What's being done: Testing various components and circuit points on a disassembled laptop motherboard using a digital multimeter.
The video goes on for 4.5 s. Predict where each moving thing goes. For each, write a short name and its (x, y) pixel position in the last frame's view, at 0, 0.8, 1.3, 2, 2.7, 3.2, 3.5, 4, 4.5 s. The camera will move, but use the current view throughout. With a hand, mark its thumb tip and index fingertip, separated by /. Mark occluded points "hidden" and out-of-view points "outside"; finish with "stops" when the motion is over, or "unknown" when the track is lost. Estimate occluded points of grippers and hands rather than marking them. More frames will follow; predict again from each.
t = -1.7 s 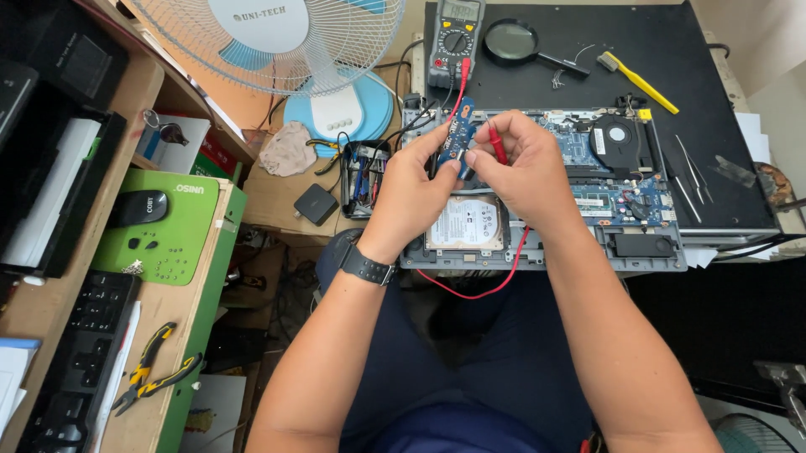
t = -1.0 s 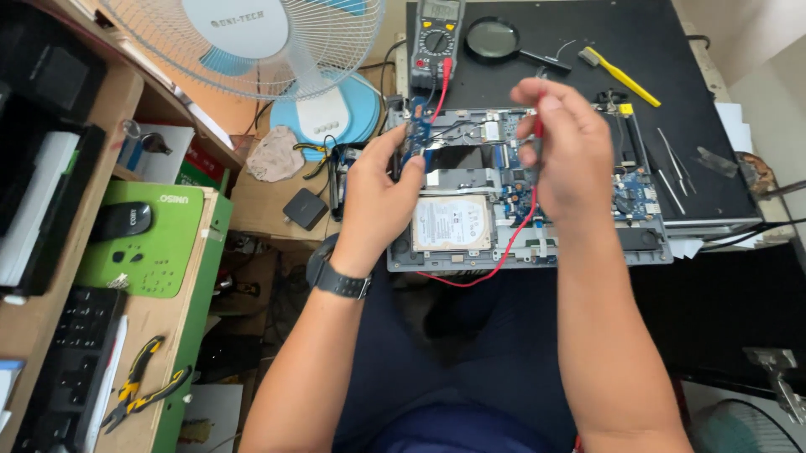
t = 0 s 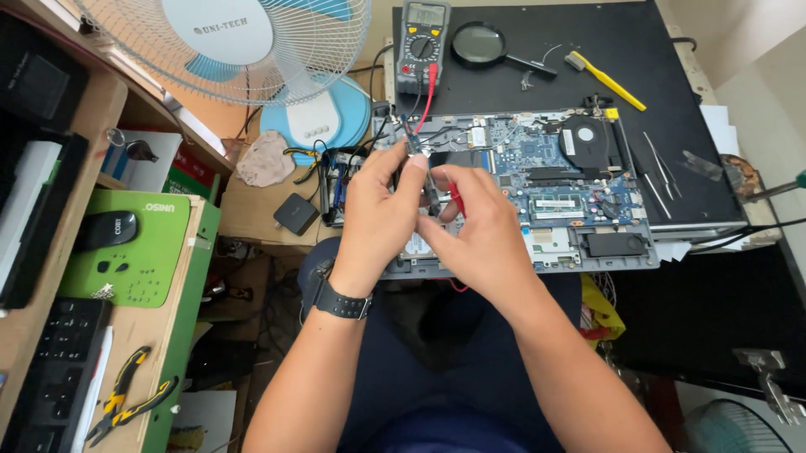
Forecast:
small blue circuit board: (422, 174) (455, 171) (435, 201) (438, 204) (454, 205) (470, 209) (392, 203) stops
red multimeter probe: (457, 199) (489, 223) (510, 198) (488, 215) (497, 206) (498, 212) (529, 199) (546, 218) (561, 205)
black-gray multimeter probe: (397, 180) (414, 197) hidden hidden (407, 160) (434, 175) (444, 193) stops
left hand: (417, 160)/(414, 138) (438, 203)/(436, 154) (388, 206)/(405, 153) (392, 184)/(427, 158) (437, 183)/(403, 140) (458, 201)/(457, 184) (460, 212)/(467, 199) (458, 205)/(467, 194) (456, 204)/(461, 192)
right hand: (418, 217)/(432, 173) (456, 230)/(457, 183) (500, 201)/(477, 174) (473, 221)/(461, 193) (496, 224)/(478, 187) (498, 228)/(481, 192) (523, 203)/(532, 156) (516, 212)/(523, 202) (526, 202)/(513, 186)

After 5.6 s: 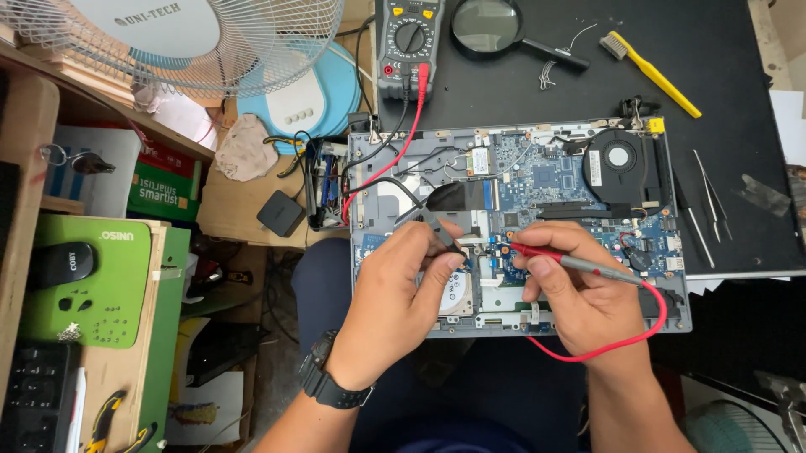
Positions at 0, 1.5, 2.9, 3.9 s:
red multimeter probe: (569, 262) (584, 216) (538, 225) (535, 225)
left hand: (452, 256)/(445, 262) (454, 256)/(448, 266) (449, 249)/(460, 239) (449, 250)/(462, 235)
right hand: (538, 258)/(523, 239) (551, 211)/(548, 197) (513, 212)/(507, 196) (514, 214)/(508, 194)

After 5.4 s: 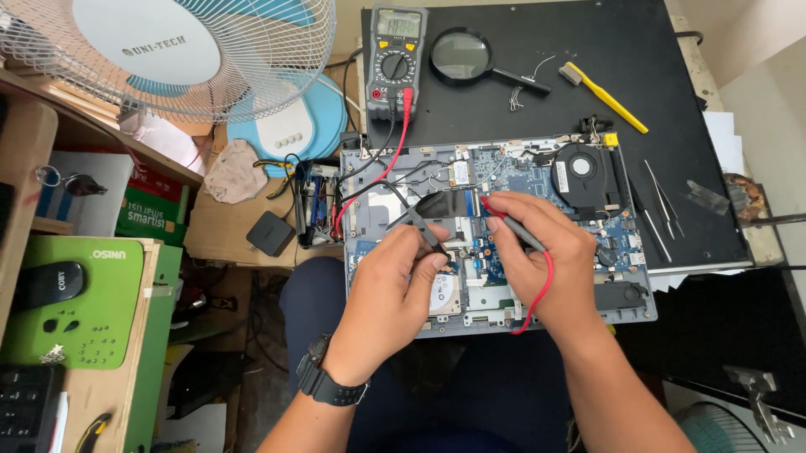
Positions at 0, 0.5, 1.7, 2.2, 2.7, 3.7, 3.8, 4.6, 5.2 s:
left hand: (435, 251)/(446, 241) (435, 252)/(447, 240) (435, 251)/(446, 240) (436, 253)/(447, 240) (436, 250)/(447, 237) (435, 252)/(446, 239) (435, 252)/(447, 239) (436, 253)/(447, 241) (439, 255)/(425, 271)

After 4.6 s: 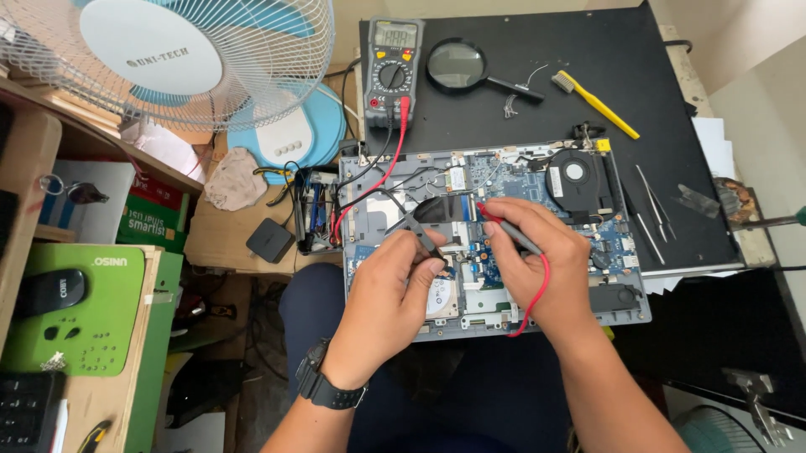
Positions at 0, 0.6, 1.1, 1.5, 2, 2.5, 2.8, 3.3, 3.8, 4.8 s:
red multimeter probe: (511, 230) (510, 232) (512, 235) (518, 235) (515, 246) (462, 301) (335, 304) (300, 306) (260, 311) hidden
black-gray multimeter probe: (422, 235) (424, 238) (421, 235) (404, 230) (393, 230) (293, 270) (320, 310) (279, 316) (241, 327) hidden
digital multimeter: (393, 72) (393, 72) (393, 72) (393, 72) (393, 72) (393, 72) (393, 72) (393, 72) (378, 52) (236, 328)
left hand: (433, 257)/(444, 245) (436, 259)/(422, 275) (435, 258)/(439, 252) (431, 257)/(435, 243) (413, 247)/(418, 226) (306, 287)/(331, 302) (339, 337)/(347, 291) (295, 335)/(303, 310) (246, 336)/(246, 302) (229, 387)/(226, 352)
right hand: (490, 222)/(485, 206) (490, 229)/(484, 210) (490, 228)/(482, 212) (494, 223)/(488, 208) (492, 235)/(486, 216) (450, 287)/(438, 262) (348, 337)/(318, 316) (356, 117)/(372, 81) (357, 70)/(380, 32) (247, 364)/(240, 316)

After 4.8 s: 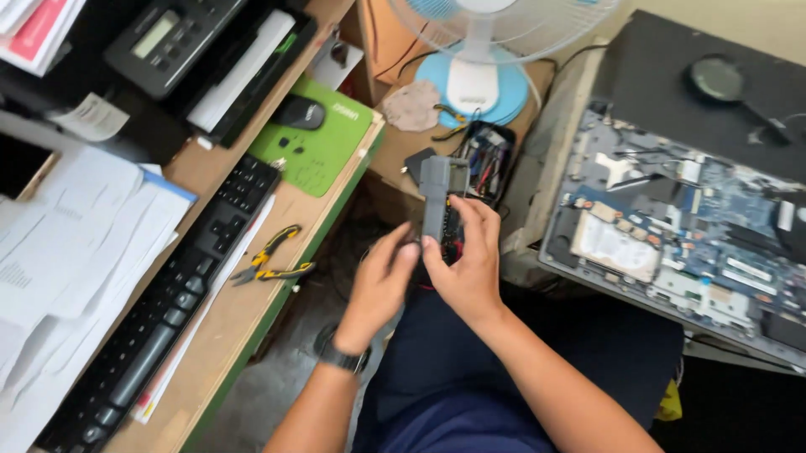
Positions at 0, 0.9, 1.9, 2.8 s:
digital multimeter: (443, 205) (488, 146) (482, 155) (482, 155)
left hand: (412, 250)/(411, 224) (478, 148)/(472, 143) (457, 238)/(462, 234) (646, 312)/(665, 297)
right hand: (428, 240)/(453, 196) (457, 237)/(464, 211) (457, 274)/(452, 266) (701, 307)/(713, 296)

